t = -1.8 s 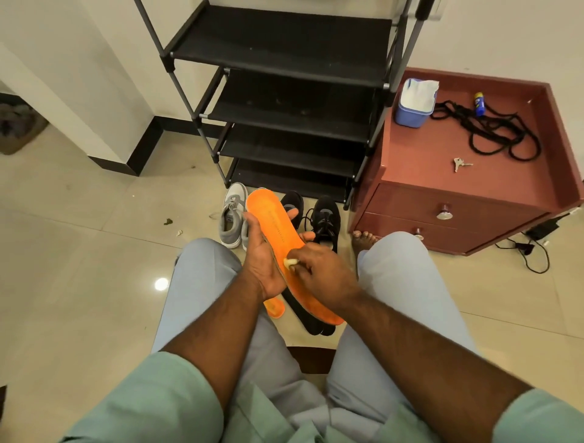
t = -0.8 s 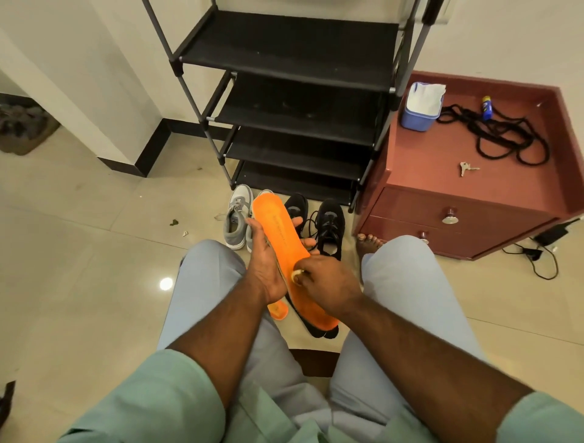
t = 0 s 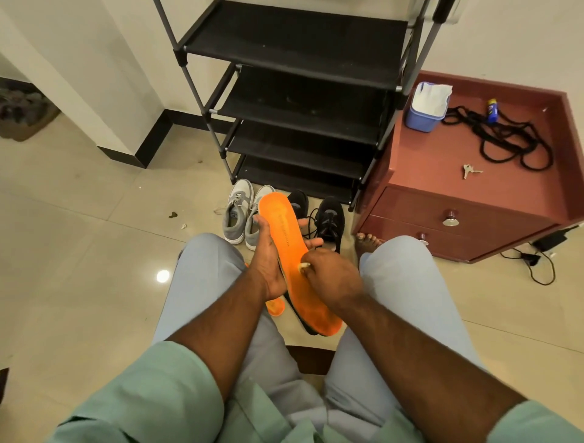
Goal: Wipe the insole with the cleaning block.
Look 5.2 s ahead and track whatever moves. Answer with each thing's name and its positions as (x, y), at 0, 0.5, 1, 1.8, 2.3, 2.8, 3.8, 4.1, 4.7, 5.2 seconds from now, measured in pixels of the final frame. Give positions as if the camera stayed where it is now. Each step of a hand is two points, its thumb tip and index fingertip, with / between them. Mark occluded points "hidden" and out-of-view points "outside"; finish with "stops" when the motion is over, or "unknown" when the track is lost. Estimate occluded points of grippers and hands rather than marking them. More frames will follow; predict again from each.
orange and cream insole: (295, 263) (299, 265) (292, 251) (287, 241) (314, 249) (319, 234) (314, 221) (319, 226) (312, 232) (317, 228)
small yellow cleaning block: (305, 266) (312, 254) (309, 251) (308, 254) (335, 238) (301, 238) (298, 237) (307, 230) (278, 254) (292, 237)
left hand: (257, 215)/(309, 224) (261, 213)/(310, 225) (251, 212)/(300, 216) (246, 212)/(292, 209) (258, 200)/(306, 229) (302, 236)/(319, 250) (280, 219)/(317, 235) (276, 216)/(319, 236) (264, 206)/(316, 231) (262, 207)/(314, 222)
right hand: (304, 261)/(300, 256) (312, 250)/(306, 243) (311, 247)/(307, 237) (305, 253)/(298, 247) (333, 237)/(327, 233) (302, 239)/(298, 231) (301, 240)/(295, 231) (311, 231)/(307, 221) (281, 255)/(275, 248) (298, 238)/(292, 229)

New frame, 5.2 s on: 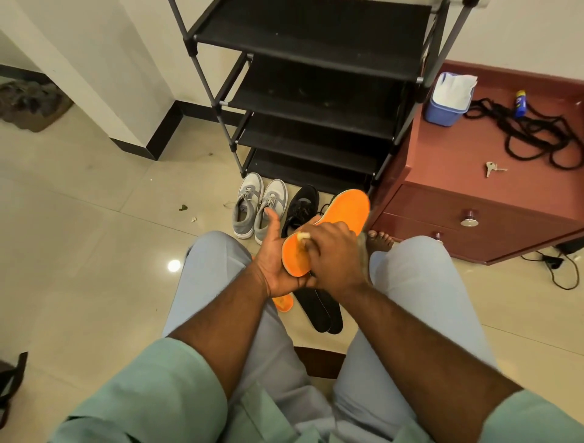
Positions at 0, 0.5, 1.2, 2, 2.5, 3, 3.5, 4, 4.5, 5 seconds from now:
orange and cream insole: (328, 228) (327, 231) (313, 228) (320, 220) (312, 227) (282, 230) (277, 232) (279, 233) (309, 241) (313, 246)
small yellow cleaning block: (302, 237) (295, 251) (305, 244) (332, 226) (317, 235) (309, 251) (311, 274) (301, 261) (317, 237) (325, 240)
left hand: (272, 206)/(326, 221) (264, 207)/(319, 221) (262, 208)/(312, 216) (300, 222)/(324, 226) (289, 214)/(326, 225) (269, 209)/(305, 221) (250, 214)/(301, 221) (248, 218)/(303, 223) (286, 217)/(334, 235) (292, 218)/(337, 246)
right hand: (309, 238)/(303, 229) (299, 259)/(295, 251) (308, 243)/(303, 236) (330, 225)/(328, 220) (314, 235)/(315, 225) (312, 246)/(308, 239) (312, 266)/(307, 262) (302, 255)/(297, 252) (320, 233)/(315, 228) (328, 242)/(321, 235)

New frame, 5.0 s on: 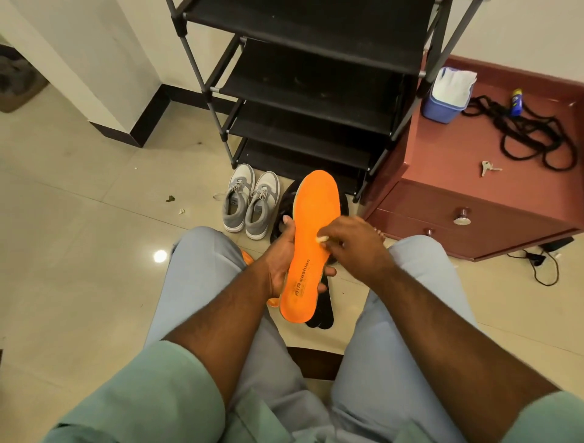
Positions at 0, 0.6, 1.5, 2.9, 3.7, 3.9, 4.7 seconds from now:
orange and cream insole: (309, 245) (301, 242) (301, 239) (286, 217) (304, 229) (296, 230) (317, 242)
small yellow cleaning block: (322, 239) (310, 260) (314, 248) (294, 263) (310, 237) (292, 270) (301, 259)
left hand: (289, 215)/(334, 245) (276, 213)/(318, 234) (306, 222)/(284, 218) (274, 214)/(306, 216) (288, 219)/(324, 230) (278, 215)/(318, 235) (284, 218)/(330, 236)
right hand: (325, 241)/(318, 234) (314, 265)/(306, 255) (312, 248)/(307, 235) (299, 267)/(291, 260) (313, 241)/(306, 233) (299, 273)/(287, 264) (304, 261)/(295, 249)

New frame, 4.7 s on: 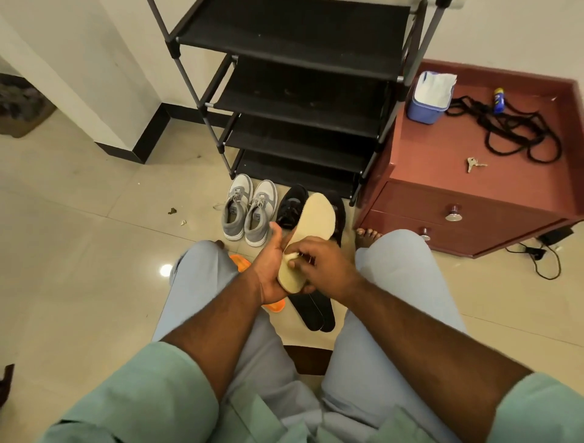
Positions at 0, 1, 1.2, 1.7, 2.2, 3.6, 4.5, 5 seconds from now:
orange and cream insole: (307, 241) (307, 241) (305, 243) (300, 238) (289, 233) (297, 236) (302, 248) (295, 234)
small yellow cleaning block: (291, 258) (292, 251) (277, 270) (283, 263) (293, 257) (300, 254) (310, 244) (306, 253)
left hand: (274, 220)/(318, 235) (272, 217)/(311, 232) (267, 216)/(310, 232) (275, 218)/(308, 232) (274, 228)/(291, 227) (302, 267)/(304, 234) (308, 273)/(307, 236) (301, 267)/(298, 232)
right hand: (294, 259)/(284, 249) (298, 268)/(289, 247) (290, 285)/(278, 270) (293, 286)/(285, 271) (297, 267)/(292, 259) (308, 260)/(301, 255) (318, 246)/(311, 240) (313, 254)/(306, 249)

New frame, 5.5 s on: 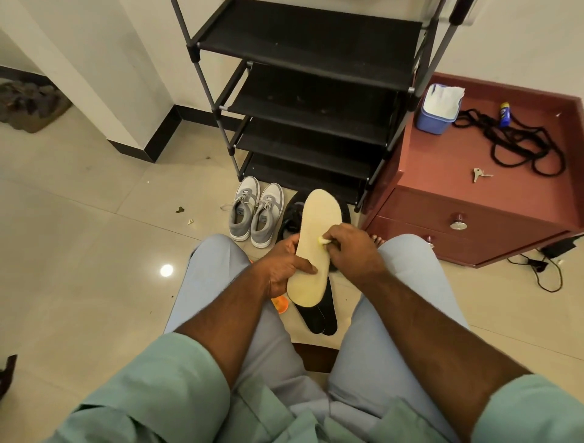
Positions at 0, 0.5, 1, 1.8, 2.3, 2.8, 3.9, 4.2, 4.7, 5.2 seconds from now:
orange and cream insole: (314, 248) (315, 252) (320, 266) (295, 223) (300, 238) (287, 227) (300, 242) (299, 243) (304, 251) (305, 249)
small yellow cleaning block: (324, 240) (310, 259) (317, 242) (324, 238) (317, 244) (321, 237) (319, 236) (311, 239) (310, 243) (295, 255)
left hand: (316, 274)/(320, 241) (315, 280)/(325, 246) (318, 290)/(330, 259) (308, 244)/(311, 228) (295, 229)/(314, 234) (297, 233)/(306, 233) (288, 218)/(311, 221) (260, 211)/(308, 215) (267, 214)/(314, 224) (271, 213)/(315, 226)
right hand: (326, 242)/(324, 237) (316, 258)/(307, 250) (322, 242)/(315, 233) (322, 238)/(324, 231) (312, 243)/(312, 235) (318, 238)/(318, 231) (317, 235)/(317, 226) (310, 238)/(307, 231) (316, 248)/(310, 241) (304, 259)/(296, 257)

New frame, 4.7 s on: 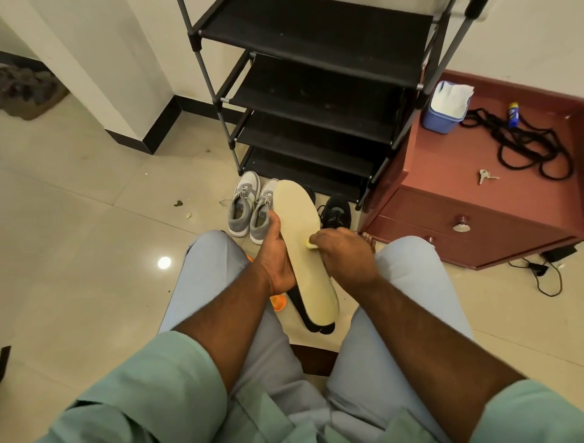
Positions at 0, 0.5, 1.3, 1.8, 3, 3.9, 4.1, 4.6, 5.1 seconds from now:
orange and cream insole: (305, 251) (306, 250) (308, 249) (307, 250) (309, 254) (302, 254) (310, 263) (308, 268) (301, 261)
small yellow cleaning block: (311, 244) (296, 256) (302, 246) (315, 238) (314, 238) (310, 246) (323, 230) (319, 235) (302, 260)
left hand: (268, 212)/(316, 223) (272, 211)/(317, 225) (281, 214)/(316, 223) (284, 218)/(319, 223) (283, 217)/(320, 223) (273, 214)/(310, 221) (292, 216)/(325, 231) (296, 222)/(327, 230) (279, 207)/(320, 219)
right hand: (318, 249)/(312, 241) (305, 260)/(297, 258) (311, 250)/(304, 245) (322, 239)/(316, 234) (320, 240)/(314, 235) (316, 249)/(312, 244) (328, 234)/(323, 229) (326, 238)/(320, 234) (311, 263)/(304, 261)

